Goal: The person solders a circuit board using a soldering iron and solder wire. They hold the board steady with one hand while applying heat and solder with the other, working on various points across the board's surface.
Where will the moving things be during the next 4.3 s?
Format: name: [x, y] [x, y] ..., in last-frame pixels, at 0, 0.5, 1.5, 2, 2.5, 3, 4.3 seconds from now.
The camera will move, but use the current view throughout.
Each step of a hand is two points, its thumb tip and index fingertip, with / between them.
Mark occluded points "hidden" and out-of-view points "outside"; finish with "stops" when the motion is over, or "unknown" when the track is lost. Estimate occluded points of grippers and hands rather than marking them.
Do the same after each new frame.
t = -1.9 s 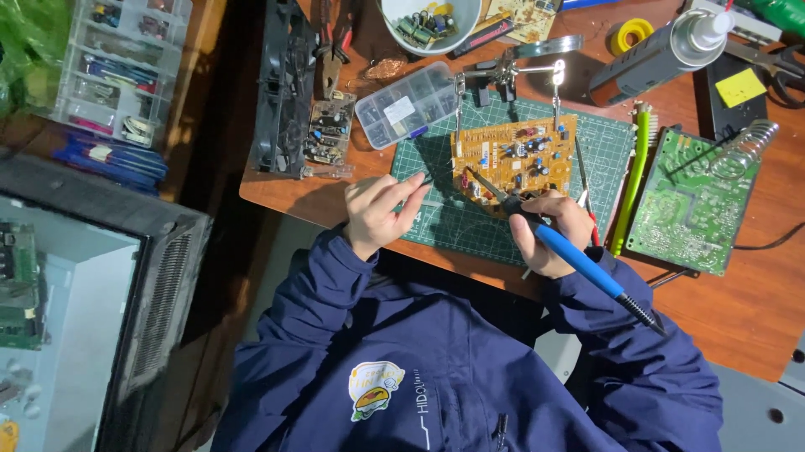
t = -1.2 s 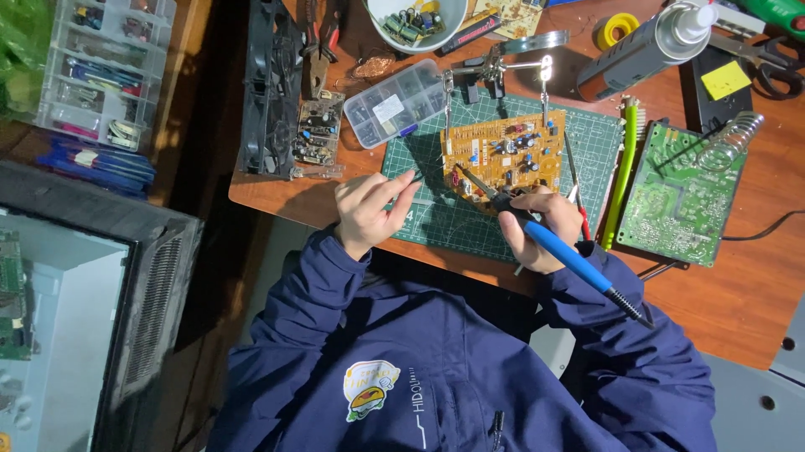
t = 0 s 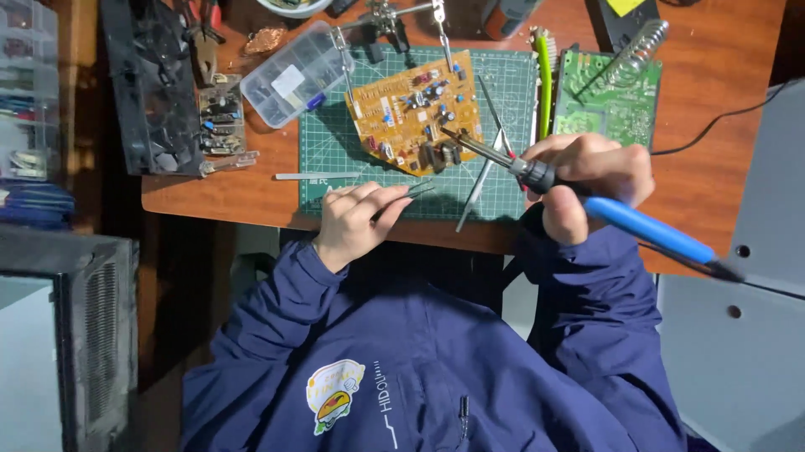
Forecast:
blue-handled soldering iron: [586, 202] [561, 213] [552, 207] [558, 191] [493, 168] [489, 166] [484, 173]
short thin solder wire: [421, 190] [430, 184] [434, 183] [396, 173] [348, 162] [369, 171] [360, 145]
left hand: [410, 196]/[410, 189] [419, 194]/[415, 189] [420, 186]/[416, 189] [378, 176]/[386, 177] [340, 162]/[345, 157] [358, 178]/[360, 174] [349, 150]/[353, 146]
right hand: [553, 190]/[569, 178] [508, 187]/[512, 183] [509, 182]/[511, 179] [530, 164]/[528, 159] [466, 156]/[475, 141] [464, 154]/[460, 145] [454, 159]/[453, 153]

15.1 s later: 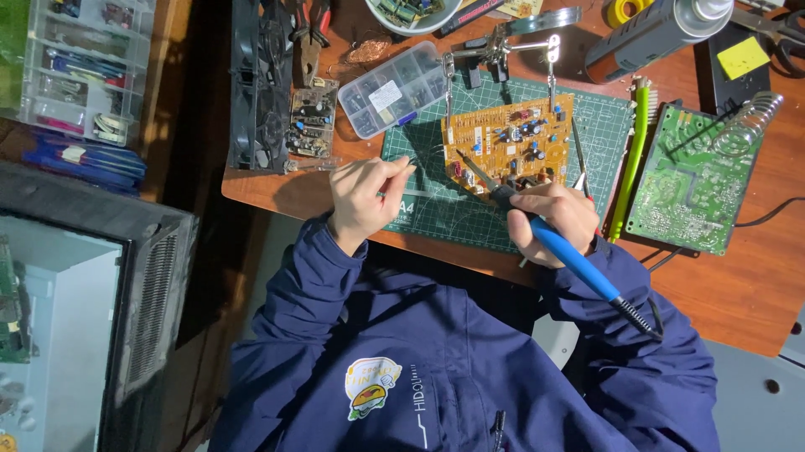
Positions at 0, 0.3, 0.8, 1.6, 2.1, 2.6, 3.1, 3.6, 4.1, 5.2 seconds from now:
blue-handled soldering iron: [545, 232] [575, 244] [638, 264] [624, 276] [659, 276] [657, 271] [650, 268] [645, 268] [619, 248] [560, 229]
short thin solder wire: [423, 156] [420, 168] [455, 217] [499, 211] [505, 212] [511, 208] [517, 207] [516, 204] [460, 188] [423, 167]
left hand: [408, 164]/[407, 160] [406, 171]/[406, 166] [451, 214]/[449, 218] [487, 218]/[488, 212] [487, 220]/[488, 216] [502, 217]/[489, 220] [508, 212]/[501, 215] [497, 215]/[493, 218] [442, 195]/[440, 198] [413, 174]/[411, 175]
right hand: [517, 211]/[516, 203] [540, 216]/[538, 205] [605, 226]/[596, 216] [581, 240]/[568, 232] [628, 236]/[612, 223] [625, 229]/[609, 218] [616, 228]/[602, 221] [611, 228]/[596, 220] [585, 218]/[578, 211] [530, 201]/[525, 198]

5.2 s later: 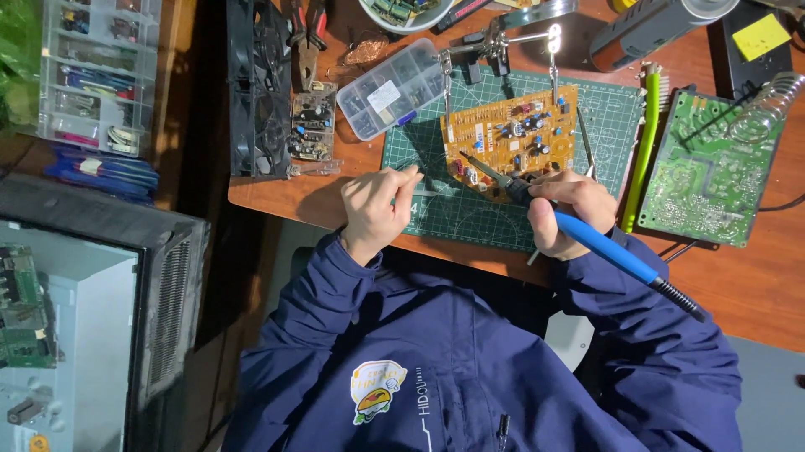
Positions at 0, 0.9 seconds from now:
blue-handled soldering iron: [570, 226] [569, 254]
right hand: [537, 198]/[532, 195] [539, 219]/[538, 213]

